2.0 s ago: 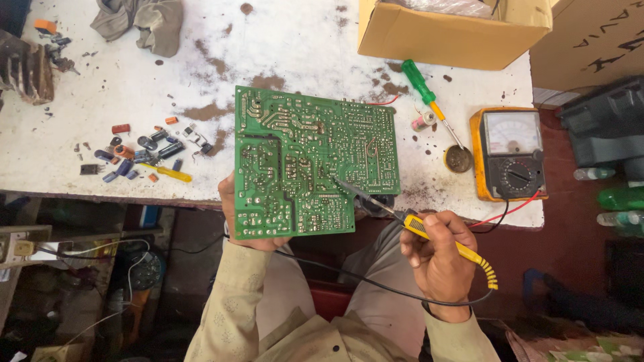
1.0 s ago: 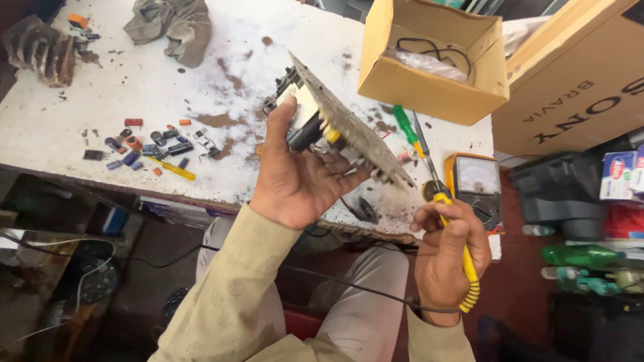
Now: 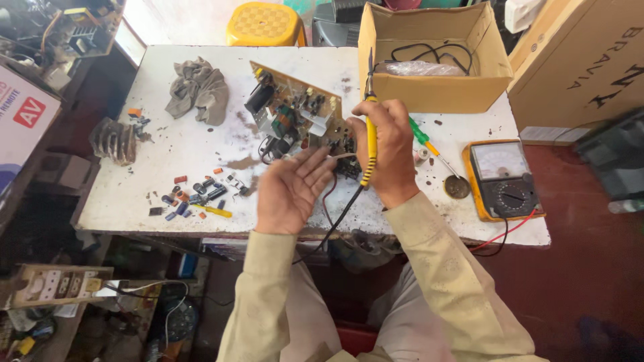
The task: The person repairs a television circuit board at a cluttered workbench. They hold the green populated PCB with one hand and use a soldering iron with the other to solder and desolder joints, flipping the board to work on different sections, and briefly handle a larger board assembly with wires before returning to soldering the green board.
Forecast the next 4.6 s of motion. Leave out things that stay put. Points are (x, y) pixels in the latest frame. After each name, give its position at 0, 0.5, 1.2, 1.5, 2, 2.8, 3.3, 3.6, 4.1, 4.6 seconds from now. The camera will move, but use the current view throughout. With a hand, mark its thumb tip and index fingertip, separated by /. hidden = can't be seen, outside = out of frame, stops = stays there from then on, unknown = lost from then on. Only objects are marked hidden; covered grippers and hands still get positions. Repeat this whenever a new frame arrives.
television circuit board with attached wires: (300, 116) (309, 117) (332, 124) (335, 139) (345, 152) (286, 170) (294, 170) (294, 170) (298, 167) (306, 165)
yellow soldering iron: (371, 116) (378, 137) (381, 170) (381, 191) (387, 198) (365, 202) (368, 205) (365, 204) (369, 202) (379, 202)
left hand: (291, 156)/(316, 145) (326, 155)/(320, 143) (323, 150)/(316, 137) (317, 164)/(313, 152) (313, 170)/(321, 164) (274, 186)/(284, 176) (279, 187)/(290, 181) (284, 190)/(290, 188) (288, 191)/(293, 183) (291, 186)/(298, 179)
right hand: (352, 120)/(358, 110) (358, 150)/(364, 136) (352, 182)/(366, 166) (339, 218)/(369, 192) (347, 224)/(376, 197) (365, 212)/(361, 191) (381, 201)/(368, 199) (376, 197)/(365, 201) (380, 194)/(367, 198) (389, 196)/(380, 200)

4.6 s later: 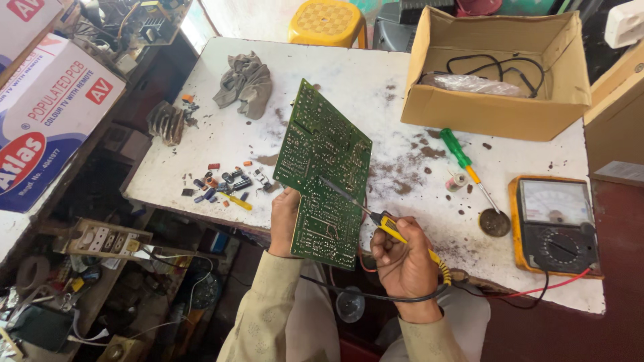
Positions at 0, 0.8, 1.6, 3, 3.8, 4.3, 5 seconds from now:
yellow soldering iron: (392, 227) (398, 230) (395, 232) (395, 239) (392, 244) (404, 241) (405, 244)
left hand: (306, 193)/(314, 187) (310, 188)/(315, 176) (314, 189)/(319, 179) (314, 194)/(318, 186) (315, 185)/(320, 177) stops
right hand: (404, 222)/(393, 224) (411, 225)/(398, 226) (407, 225)/(390, 227) (407, 238)/(395, 229) (400, 247)/(395, 234) (416, 241)/(405, 232) (420, 244)/(407, 236)

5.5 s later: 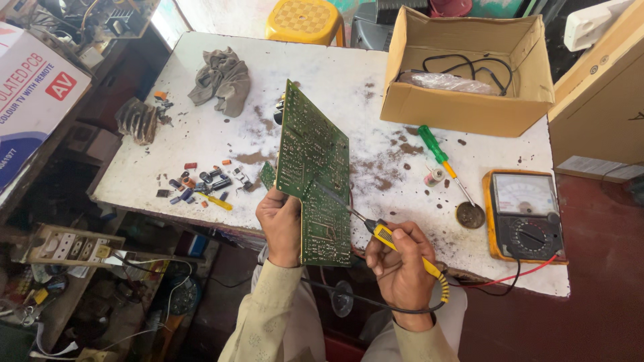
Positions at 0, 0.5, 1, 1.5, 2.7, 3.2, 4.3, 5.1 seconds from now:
television circuit board with attached wires: (315, 173) (315, 174) (313, 173) (314, 174) (318, 172) (321, 172) (333, 171) (359, 170)
yellow soldering iron: (386, 235) (387, 235) (387, 235) (388, 235) (389, 234) (455, 292) (378, 229) (420, 234)
left hand: (299, 186)/(302, 178) (302, 193)/(304, 183) (299, 190)/(303, 184) (299, 189)/(302, 178) (303, 188)/(306, 179) (302, 193)/(303, 192) (283, 213)/(279, 206) (253, 210)/(248, 202)
right hand: (402, 233)/(387, 230) (402, 232)/(388, 231) (402, 232)/(386, 231) (403, 231)/(388, 231) (401, 229)/(391, 233) (469, 286)/(455, 283) (354, 238)/(369, 228) (403, 245)/(415, 235)

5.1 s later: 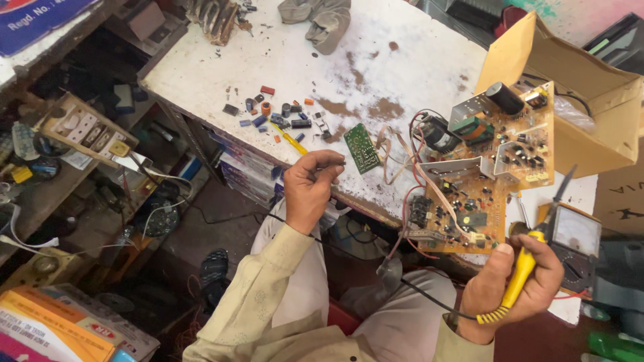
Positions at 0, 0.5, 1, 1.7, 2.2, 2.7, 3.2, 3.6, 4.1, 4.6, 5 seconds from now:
television circuit board with attached wires: (481, 166) (493, 175) (470, 188) (492, 185) (477, 200) (479, 192) (481, 194) (475, 193) (478, 192) stops
yellow soldering iron: (532, 246) (534, 256) (531, 266) (560, 274) (545, 293) (562, 291) (560, 283) (551, 286) (548, 287) (548, 290) (547, 293)
left hand: (339, 166)/(340, 156) (299, 140)/(295, 128) (402, 220)/(409, 191) (405, 271)/(419, 239) (409, 320)/(425, 297) (431, 270)/(441, 242) (424, 285)/(447, 249) (419, 282)/(437, 254) (414, 291)/(426, 253) (412, 293)/(424, 252) (417, 267)/(427, 242)
right hand: (509, 250)/(522, 245) (511, 256)/(527, 250) (507, 261)/(526, 263) (517, 259)/(553, 271) (508, 277)/(536, 288) (525, 274)/(556, 287) (524, 271)/(553, 281) (513, 271)/(541, 281) (507, 271)/(536, 281) (510, 271)/(538, 283) (507, 273)/(537, 287)

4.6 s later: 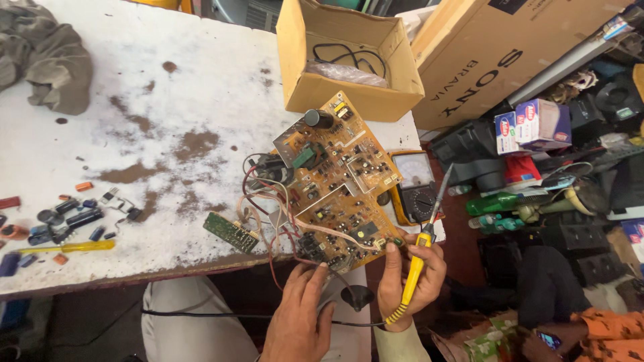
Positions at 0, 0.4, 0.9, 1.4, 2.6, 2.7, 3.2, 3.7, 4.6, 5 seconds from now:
television circuit board with attached wires: (334, 183) (333, 186) (308, 191) (289, 200) (250, 215) (239, 218) (236, 217) (240, 215) (258, 213) (256, 214)
yellow soldering iron: (422, 247) (422, 252) (396, 279) (344, 290) (326, 230) (322, 229) (307, 223) (310, 223) (313, 226) (314, 227)
left hand: (330, 309)/(320, 266) (319, 293)/(315, 265) (283, 180)/(292, 167) (257, 167)/(259, 169) (208, 174)/(235, 175) (194, 179)/(222, 179) (189, 185)/(216, 185) (190, 187)/(217, 186) (219, 175)/(245, 175) (216, 178)/(242, 178)
right hand: (391, 246)/(413, 247) (389, 251)/(414, 253) (359, 272)/(387, 282) (301, 303)/(339, 300) (339, 228)/(327, 228) (334, 226)/(321, 227) (318, 217)/(306, 222) (320, 217)/(308, 224) (323, 219)/(312, 226) (324, 220)/(313, 228)

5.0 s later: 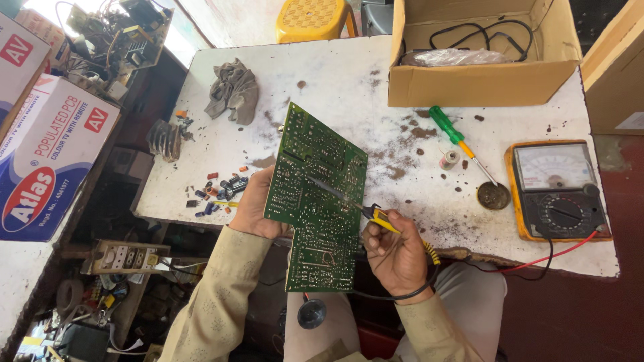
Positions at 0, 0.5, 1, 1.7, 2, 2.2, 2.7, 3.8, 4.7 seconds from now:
television circuit board with attached wires: (318, 197) (322, 197) (322, 197) (324, 198) (327, 196) (332, 190) (377, 165) (354, 157) (343, 125)
yellow soldering iron: (383, 219) (387, 219) (390, 223) (390, 222) (426, 242) (496, 287) (467, 273) (432, 212) (481, 168)
left hand: (288, 164)/(305, 165) (292, 168)/(309, 168) (291, 168)/(310, 170) (296, 163)/(316, 167) (290, 164)/(314, 163) (298, 170)/(326, 164) (354, 159)/(359, 153) (265, 140)/(304, 146) (237, 70)/(306, 110)
right hand: (396, 214)/(382, 221) (399, 214)/(385, 219) (404, 219)/(391, 223) (404, 216)/(391, 222) (442, 242)/(428, 239) (515, 288)/(500, 289) (442, 304)/(454, 272) (408, 216)/(419, 205) (447, 176)/(464, 163)

